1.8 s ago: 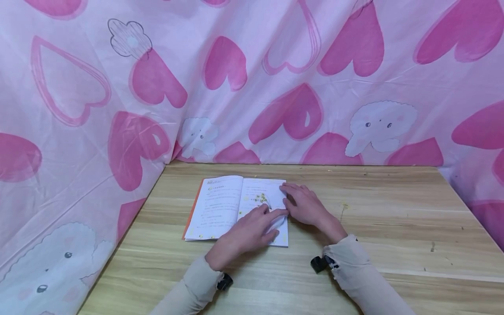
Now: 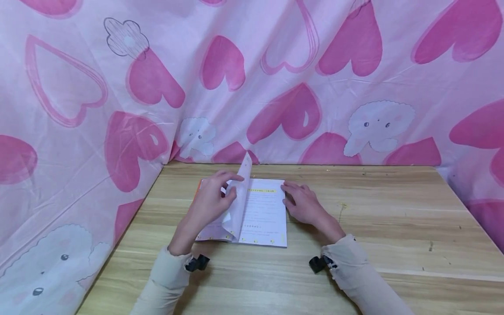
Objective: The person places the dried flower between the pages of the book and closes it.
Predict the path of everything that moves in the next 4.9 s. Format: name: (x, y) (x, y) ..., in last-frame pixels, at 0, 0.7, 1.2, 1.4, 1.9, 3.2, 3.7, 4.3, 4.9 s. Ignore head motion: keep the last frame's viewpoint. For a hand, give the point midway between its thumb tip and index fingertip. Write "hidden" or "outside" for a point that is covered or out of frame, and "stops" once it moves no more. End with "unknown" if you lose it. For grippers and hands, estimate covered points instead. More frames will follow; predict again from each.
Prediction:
left hand: (238, 186) (217, 189) (213, 194) (216, 195) (221, 198) (241, 201) stops
right hand: (283, 194) (282, 195) (282, 195) (282, 195) (282, 195) (282, 192) (297, 186) (314, 206) (318, 209)

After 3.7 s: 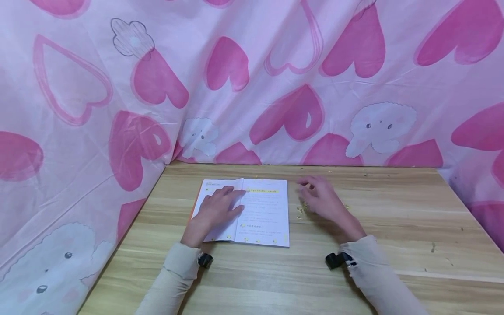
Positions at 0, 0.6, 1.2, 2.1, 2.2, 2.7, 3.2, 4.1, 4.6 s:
dried yellow flower sprig: (303, 208) (306, 206) (306, 206) (305, 204) (305, 203) (306, 193) (295, 192) (272, 200) (264, 200)
right hand: (299, 186) (317, 206) (320, 210) (321, 210) (321, 209) (320, 204) (308, 204) (285, 210) (276, 207)

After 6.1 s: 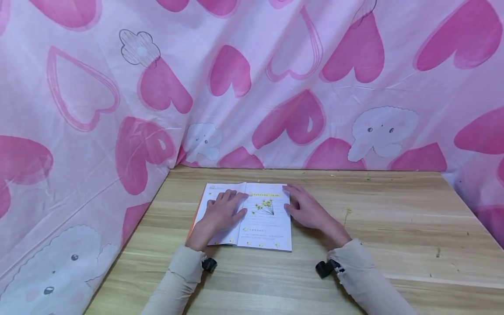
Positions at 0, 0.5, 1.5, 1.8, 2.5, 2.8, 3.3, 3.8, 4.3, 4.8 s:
left hand: (248, 204) (247, 204) (250, 202) (269, 217) (288, 238) (289, 238) (291, 237) (292, 238) (292, 235) (286, 230)

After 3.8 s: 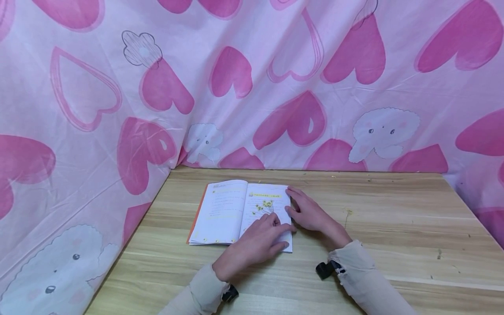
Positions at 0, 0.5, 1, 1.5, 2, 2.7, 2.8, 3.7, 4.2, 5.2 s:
left hand: (293, 239) (293, 236) (287, 230) (284, 227) (280, 222) (278, 214) (277, 212) (258, 193) (243, 193) (236, 196)

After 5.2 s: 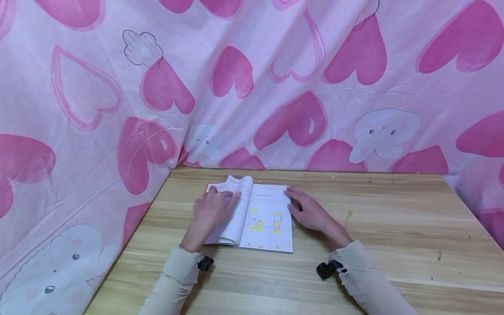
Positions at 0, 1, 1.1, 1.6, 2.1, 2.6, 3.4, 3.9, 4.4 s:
single-stem dried yellow flower: (348, 218) (348, 218) (348, 218) (348, 218) (348, 218) hidden hidden (341, 246) (340, 246)
left hand: (236, 197) (242, 202) (243, 203) (244, 207) stops

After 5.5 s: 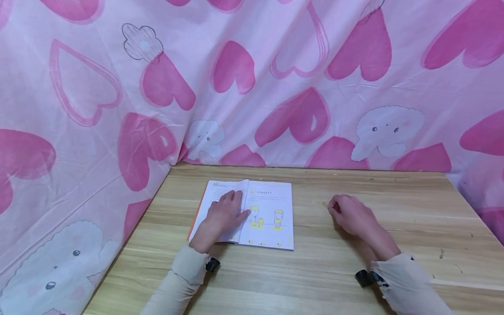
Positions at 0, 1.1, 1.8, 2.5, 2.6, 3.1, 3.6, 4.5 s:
single-stem dried yellow flower: (328, 206) (328, 206) (325, 207) (316, 200) (314, 200) (300, 202) (283, 196) (274, 198)
right hand: (333, 213) (339, 217) (343, 216) (331, 208) (329, 208) (313, 211) (296, 207) (285, 205)

